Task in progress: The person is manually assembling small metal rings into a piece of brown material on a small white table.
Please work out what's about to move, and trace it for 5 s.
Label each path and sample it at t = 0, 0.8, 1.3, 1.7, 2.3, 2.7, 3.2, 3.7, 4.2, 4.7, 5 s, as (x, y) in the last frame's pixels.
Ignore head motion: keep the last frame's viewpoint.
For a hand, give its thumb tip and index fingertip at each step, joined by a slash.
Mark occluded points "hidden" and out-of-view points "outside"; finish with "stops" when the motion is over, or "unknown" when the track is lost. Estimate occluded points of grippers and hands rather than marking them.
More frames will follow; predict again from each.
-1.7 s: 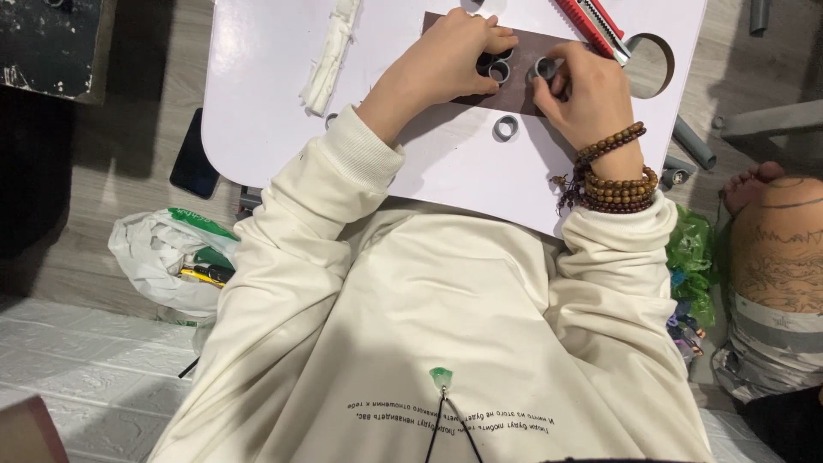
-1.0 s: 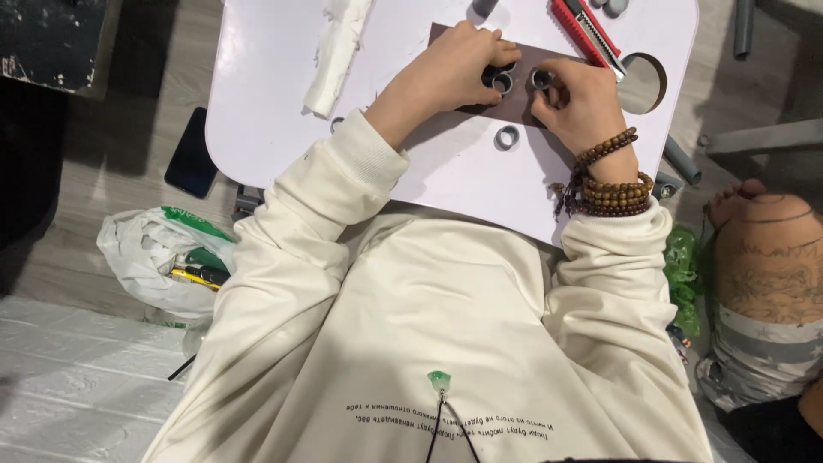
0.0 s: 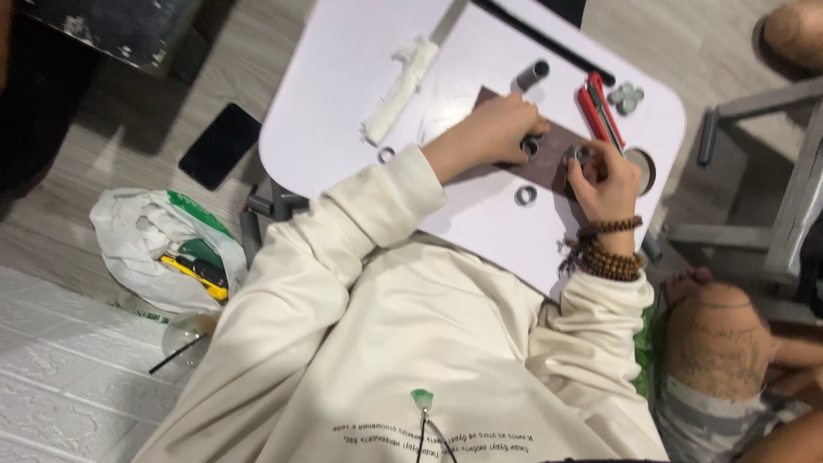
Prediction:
short gray pipe ring: (579, 157) (557, 152) (563, 170) (569, 180) (559, 176) (555, 178) (573, 175) (574, 178) (576, 175) (571, 172) (577, 178)
cluster of gray pipe rings: (530, 141) (511, 154) (519, 164) (520, 173) (523, 168) stops
brown sandpaper sheet: (535, 144) (521, 150) (527, 164) (526, 176) (532, 171) stops
left hand: (525, 162)/(540, 135) (515, 167)/(528, 131) (521, 179)/(533, 148) (522, 192)/(536, 160) (520, 183)/(539, 152) stops
right hand: (574, 158)/(583, 145) (552, 161)/(559, 141) (552, 174)/(562, 158) (562, 184)/(570, 170) (553, 184)/(562, 166) (551, 185)/(557, 168) (568, 181)/(578, 162) (567, 182)/(574, 167) (569, 181)/(579, 167) (564, 175)/(571, 163) (569, 180)/(577, 170)

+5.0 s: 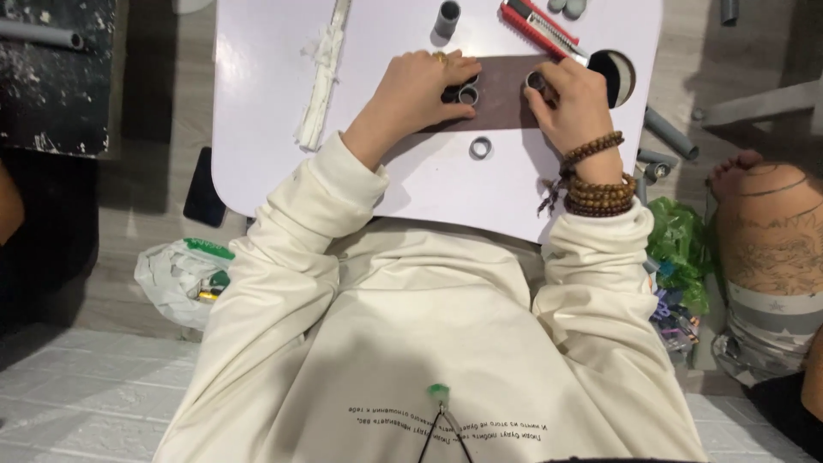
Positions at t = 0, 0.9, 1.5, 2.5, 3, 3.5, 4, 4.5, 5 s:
short gray pipe ring: (535, 81) (516, 85) (512, 84) (522, 80) (515, 81) (490, 79) (488, 71) (485, 77) (484, 78)
cluster of gray pipe rings: (464, 90) (466, 90) (464, 86) (456, 81) (456, 82) (452, 83) (453, 78) (448, 83) (447, 84)
left hand: (469, 110)/(474, 65) (470, 111)/(476, 65) (467, 106)/(475, 58) (459, 106)/(471, 59) (456, 107)/(472, 57) (454, 106)/(467, 59) (454, 102)/(469, 52) (450, 106)/(464, 60) (449, 109)/(464, 63)
right hand: (526, 87)/(532, 72) (511, 94)/(518, 77) (508, 90)/(509, 74) (513, 89)/(523, 77) (513, 89)/(518, 75) (488, 87)/(495, 75) (488, 80)/(496, 72) (482, 93)/(487, 57) (490, 93)/(494, 65)

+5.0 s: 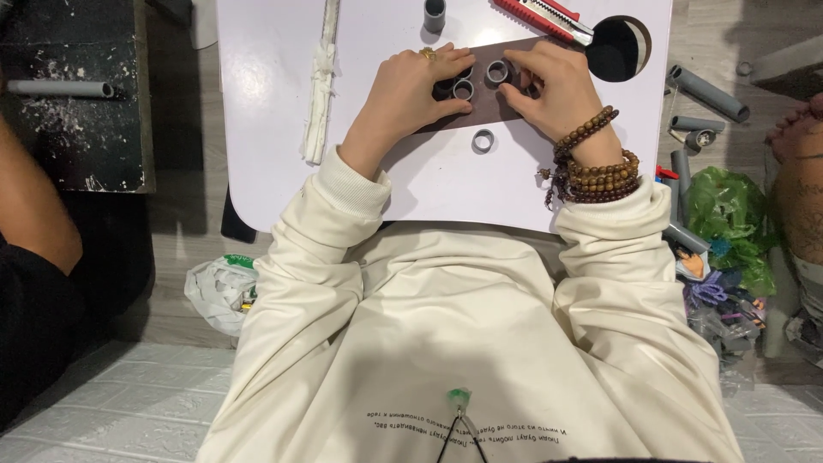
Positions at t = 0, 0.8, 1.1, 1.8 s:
left hand: (465, 109)/(473, 60) (481, 108)/(487, 52) (481, 108)/(490, 51) (487, 106)/(486, 54)

